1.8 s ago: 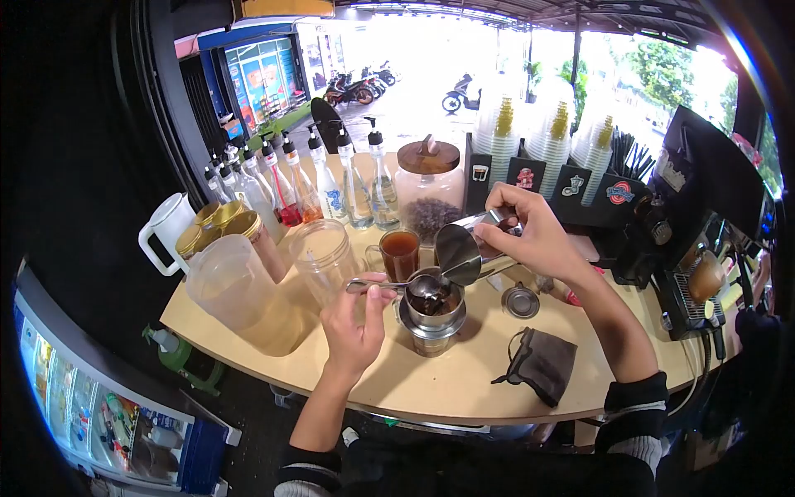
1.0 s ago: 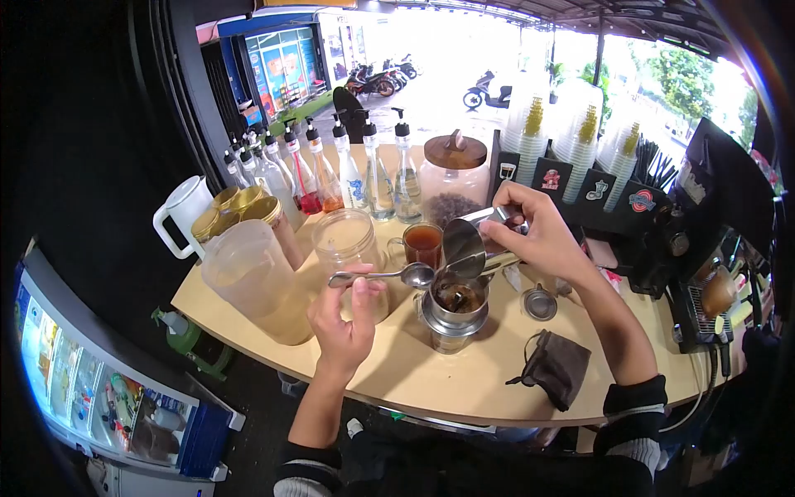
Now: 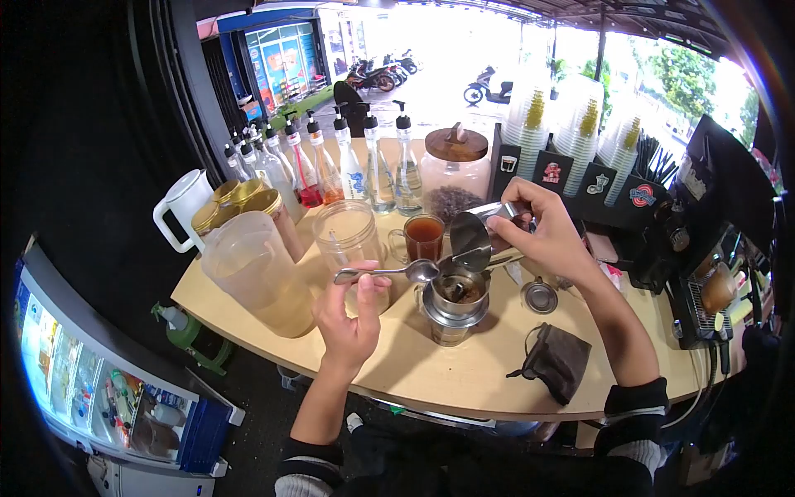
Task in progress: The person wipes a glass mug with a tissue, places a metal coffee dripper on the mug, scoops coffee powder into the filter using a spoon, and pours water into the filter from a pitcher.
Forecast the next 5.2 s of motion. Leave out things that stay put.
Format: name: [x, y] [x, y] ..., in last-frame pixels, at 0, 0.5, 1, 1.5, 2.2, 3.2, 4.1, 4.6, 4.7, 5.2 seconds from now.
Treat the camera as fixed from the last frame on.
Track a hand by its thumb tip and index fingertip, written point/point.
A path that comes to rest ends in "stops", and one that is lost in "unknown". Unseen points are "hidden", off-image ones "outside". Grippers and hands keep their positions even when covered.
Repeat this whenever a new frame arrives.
stainless steel pitcher: [481, 237] [495, 236] [532, 276] [509, 306] hidden [520, 333] stops
metal spoon: [388, 271] [392, 270] [413, 270] [428, 280] [480, 317] [485, 281] [481, 300] [495, 293] stops
metal coffee dripper: [456, 294] [456, 294] [456, 294] [456, 294] [456, 294] [455, 269] [462, 272] stops
left hand: [365, 275]/[371, 264] [370, 274]/[375, 262] [393, 272]/[398, 262] [417, 280]/[421, 272] [467, 317]/[450, 279] [477, 299]/[441, 242] [481, 303]/[444, 245] [478, 302]/[448, 243] [476, 305]/[450, 244] [472, 308]/[459, 245]
right hand: [491, 223]/[508, 218] [504, 222]/[521, 216] [556, 259]/[564, 263] [534, 289]/[535, 296] [481, 317]/[474, 305] [483, 296]/[488, 280] [480, 325]/[482, 304] [493, 304]/[490, 288] [489, 311]/[484, 295] [487, 313]/[481, 295]

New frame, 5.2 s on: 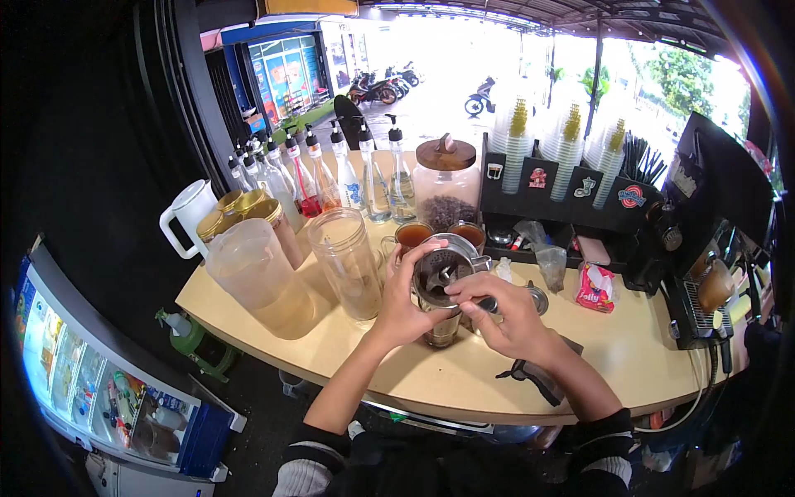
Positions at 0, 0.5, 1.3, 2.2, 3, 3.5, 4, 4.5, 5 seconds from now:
stainless steel pitcher: [479, 319] [479, 319] [479, 319] [479, 319] [479, 319] [479, 319] [479, 319] [504, 306] [522, 262]
metal spoon: [467, 293] [477, 287] [467, 282] [465, 282] [506, 272] [558, 308] [523, 334] [517, 336] [517, 336]
left hand: [454, 307]/[438, 245] [454, 309]/[444, 248] [452, 312]/[441, 251] [447, 313]/[438, 252] [448, 303]/[436, 243] [453, 291]/[425, 234] [457, 289]/[430, 242] [452, 300]/[426, 243] [446, 305]/[427, 243]
right hand: [464, 308]/[457, 290] [477, 296]/[469, 291] [480, 282]/[469, 276] [475, 281]/[461, 289] [566, 272]/[551, 275] [573, 315]/[565, 314] [524, 360]/[516, 350] [520, 299]/[521, 296] [546, 255]/[548, 262]

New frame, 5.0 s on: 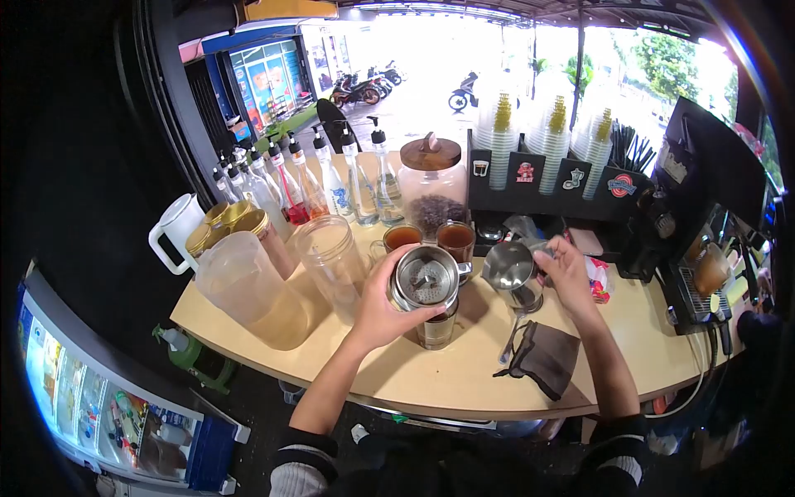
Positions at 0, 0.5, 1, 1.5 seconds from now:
stainless steel pitcher: [511, 271] [486, 235] [475, 229] [465, 227]
left hand: [438, 309]/[415, 247] [450, 312]/[431, 250] stops
right hand: [538, 251]/[540, 258] [504, 217]/[527, 216] [486, 219]/[509, 211] [478, 216]/[495, 206]

